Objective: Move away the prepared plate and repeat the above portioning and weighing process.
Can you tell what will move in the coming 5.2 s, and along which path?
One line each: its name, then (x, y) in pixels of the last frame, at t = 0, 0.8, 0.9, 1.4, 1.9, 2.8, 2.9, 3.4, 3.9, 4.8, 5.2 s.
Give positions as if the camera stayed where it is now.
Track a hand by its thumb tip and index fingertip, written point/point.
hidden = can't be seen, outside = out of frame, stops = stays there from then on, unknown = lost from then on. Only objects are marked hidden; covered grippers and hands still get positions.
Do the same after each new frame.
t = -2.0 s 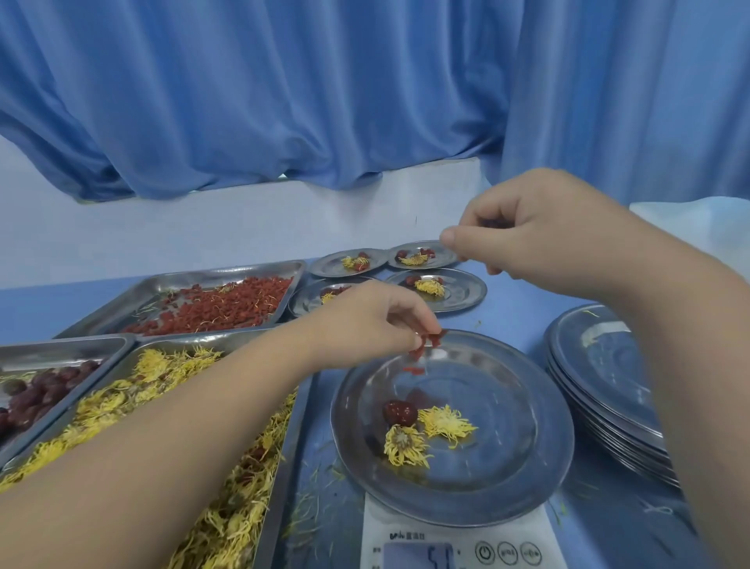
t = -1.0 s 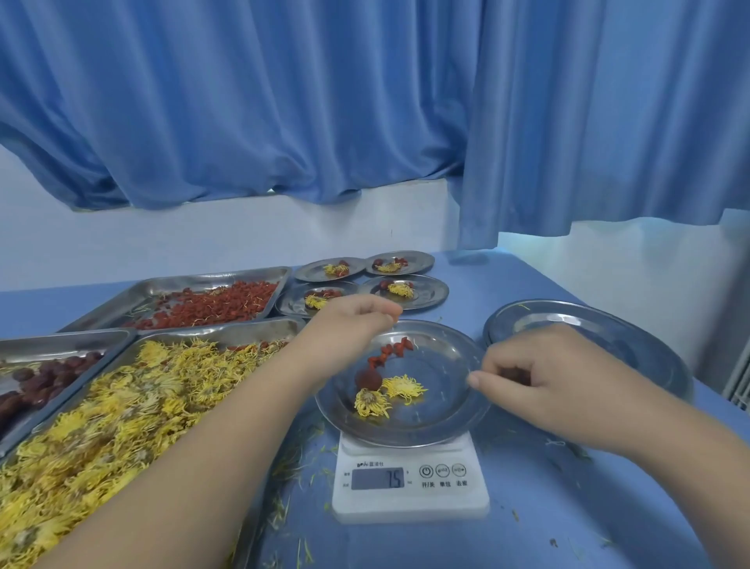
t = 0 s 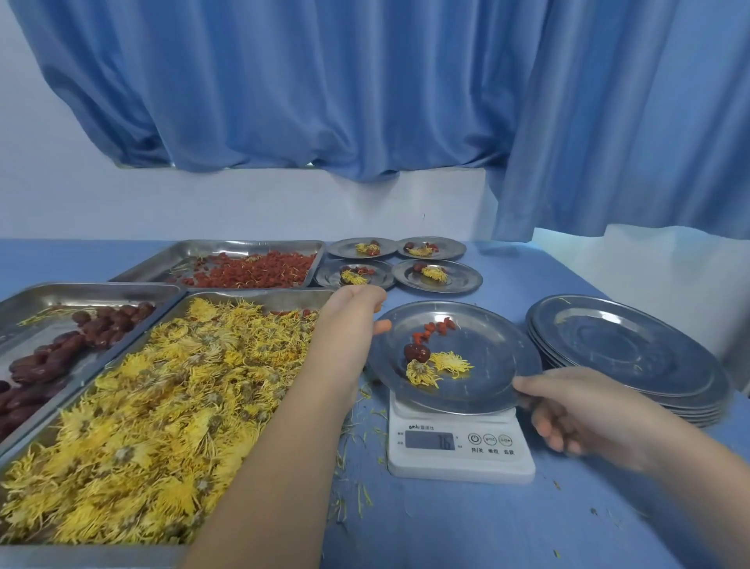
round steel plate: (454, 357) (503, 251) (516, 244) (528, 246) (519, 257) (490, 239) (490, 238) (499, 247) stops
pinch of red goji berries: (435, 328) (480, 246) (498, 240) (524, 246) (519, 257) hidden hidden hidden (502, 244) stops
left hand: (383, 287)/(386, 285) (401, 195)/(417, 193) (404, 198)/(419, 196) (411, 177)/(426, 177) (424, 163)/(433, 168) (423, 176)/(434, 182) (417, 176)/(430, 180) (423, 204)/(439, 210) (338, 273)/(362, 273) (326, 305)/(347, 305) (326, 306)/(347, 306)
right hand: (509, 384)/(521, 407) (558, 269)/(570, 277) (565, 262)/(575, 269) (559, 263)/(559, 263) (548, 272)/(542, 272) (510, 246)/(508, 250) (513, 244)/(512, 249) (537, 237)/(527, 240) (566, 355)/(564, 340) (587, 377)/(600, 381) (603, 365)/(604, 369)

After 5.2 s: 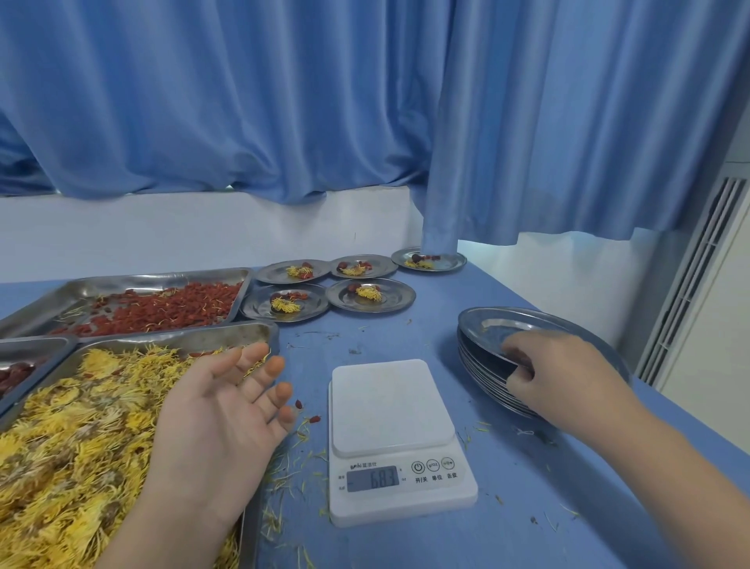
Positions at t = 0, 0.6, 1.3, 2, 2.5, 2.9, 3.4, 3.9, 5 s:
round steel plate: (540, 340) (539, 340) (543, 321) (500, 332) (397, 376) (389, 388) (382, 385) (380, 394) (380, 394)
right hand: (527, 372)/(528, 376) (511, 368)/(507, 371) (528, 354)/(540, 358) (514, 349)/(517, 350) (435, 399)/(433, 412) (435, 411)/(427, 420) (417, 443)/(436, 429) (441, 409)/(455, 417) (458, 508)/(433, 466)

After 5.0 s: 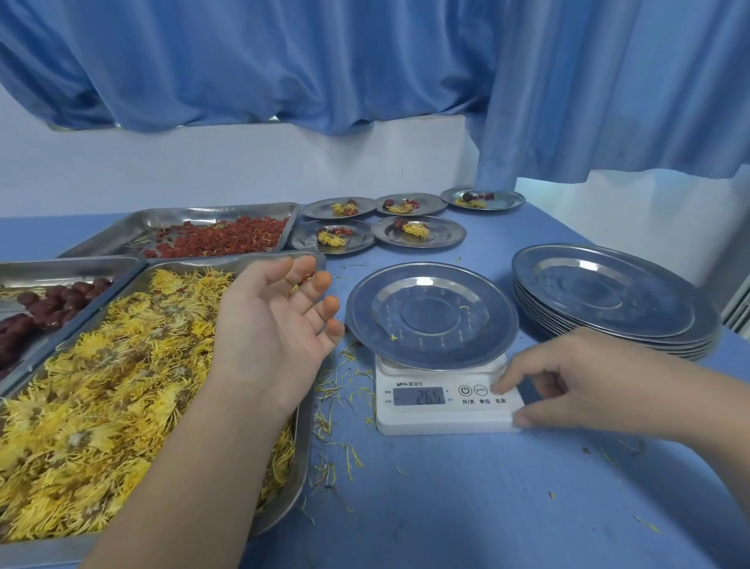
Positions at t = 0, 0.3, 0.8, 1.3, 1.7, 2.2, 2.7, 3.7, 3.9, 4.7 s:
dried yellow chrysanthemum: hidden hidden hidden hidden hidden hidden hidden (191, 287) (196, 289) (212, 299)
left hand: (298, 264)/(318, 265) (299, 263)/(318, 265) (301, 264)/(323, 265) (341, 260)/(358, 263) (253, 241)/(268, 238) (167, 336)/(188, 311) (172, 274)/(175, 291) (181, 281)/(191, 254) (181, 289)/(199, 260) (207, 298)/(218, 295)
right hand: (508, 428)/(483, 388) (500, 430)/(488, 395) (520, 420)/(490, 387) (469, 291)/(529, 309) (472, 317)/(516, 348) (442, 337)/(496, 366) (438, 337)/(491, 369) stops

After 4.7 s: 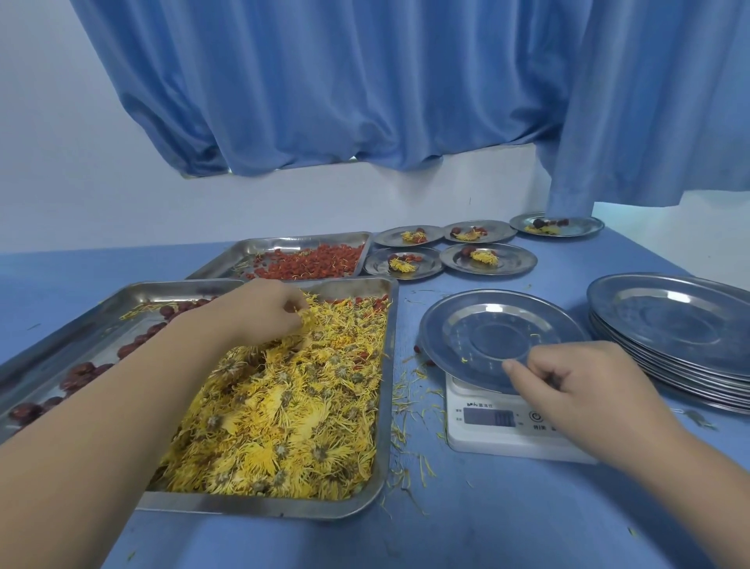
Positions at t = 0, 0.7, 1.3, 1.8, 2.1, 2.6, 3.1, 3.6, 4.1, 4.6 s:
dried yellow chrysanthemum: (305, 317) (324, 303) (468, 303) (499, 329) stops
dried red date: hidden hidden hidden hidden hidden hidden hidden hidden (391, 284) (455, 339)
left hand: (302, 316)/(309, 314) (323, 296)/(331, 300) (470, 303)/(478, 288) (495, 322)/(500, 307) (397, 305)/(411, 299) (195, 299)/(207, 303) (192, 330)/(206, 326) (201, 306)/(204, 302) (394, 280)/(408, 269) (467, 318)/(473, 304)
right hand: (507, 365)/(564, 395) (515, 359)/(571, 392) (550, 334)/(606, 375) (545, 339)/(601, 374) (470, 349)/(528, 384) (390, 365)/(439, 399) (399, 361)/(447, 391) (403, 360)/(453, 393) (526, 293)/(537, 346) (516, 300)/(541, 349)

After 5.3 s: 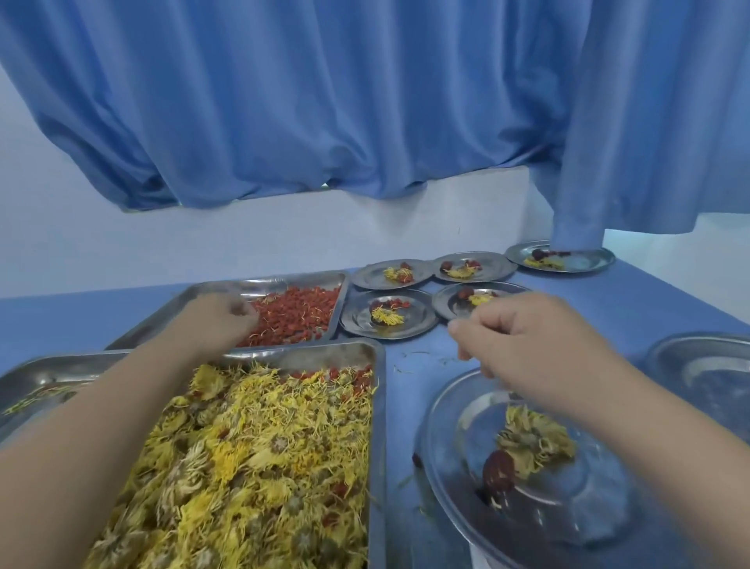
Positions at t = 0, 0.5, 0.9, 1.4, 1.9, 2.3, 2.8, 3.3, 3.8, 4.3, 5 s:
pinch of red goji berries: hidden hidden hidden hidden (304, 309) (394, 315) (490, 407) (491, 441) stops
left hand: (252, 314)/(247, 330) (319, 328)/(310, 338) (287, 341)/(293, 348) (280, 329)/(291, 337) (300, 319)/(307, 310) (390, 322)/(397, 306) (481, 384)/(499, 375) (471, 383)/(487, 376) (443, 342)/(474, 370) (447, 404)/(471, 382) (421, 370)/(421, 364)
right hand: (447, 319)/(477, 346) (445, 323)/(476, 350) (432, 336)/(468, 365) (427, 339)/(486, 367) (444, 326)/(489, 353) (512, 265)/(540, 301) (630, 207)/(614, 248) (693, 379)/(733, 425) (693, 488)/outside (692, 485)/outside (679, 513)/outside

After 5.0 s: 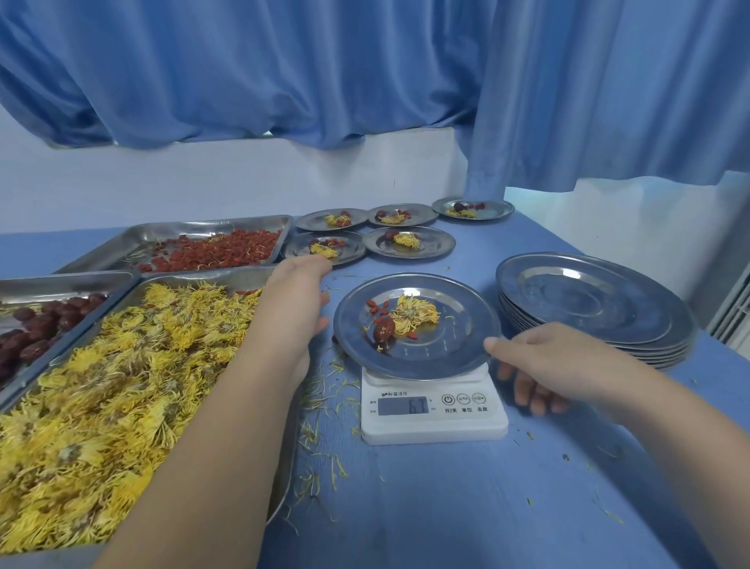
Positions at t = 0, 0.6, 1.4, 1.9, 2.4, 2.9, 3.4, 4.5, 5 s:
round steel plate: (417, 325) (423, 315) (489, 197) (501, 228) (496, 234) (490, 238) stops
round steel plate: (592, 299) (592, 299) (592, 299) (592, 299) (592, 299) (592, 299) (592, 299) (582, 289) (446, 316)
dried yellow chrysanthemum: (412, 314) (416, 302) (485, 197) (495, 229) (493, 233) stops
dried red date: (383, 328) (388, 318) (456, 197) (471, 230) (470, 233) stops
pinch of red goji berries: (377, 307) (378, 297) (459, 190) (475, 226) stops
left hand: (328, 256)/(329, 252) (306, 241)/(329, 247) (255, 226)/(300, 217) (264, 219)/(312, 206) (263, 218)/(311, 203) (275, 220)/(318, 207) (294, 228)/(326, 219) (311, 243)/(340, 244) (297, 239)/(324, 240)
right hand: (483, 339)/(500, 378) (480, 335)/(494, 344) (526, 212)/(522, 210) (534, 234)/(531, 226) (526, 237)/(530, 233) (504, 211)/(525, 213) (501, 203)/(497, 205) (571, 310)/(562, 307) (468, 335)/(460, 331)

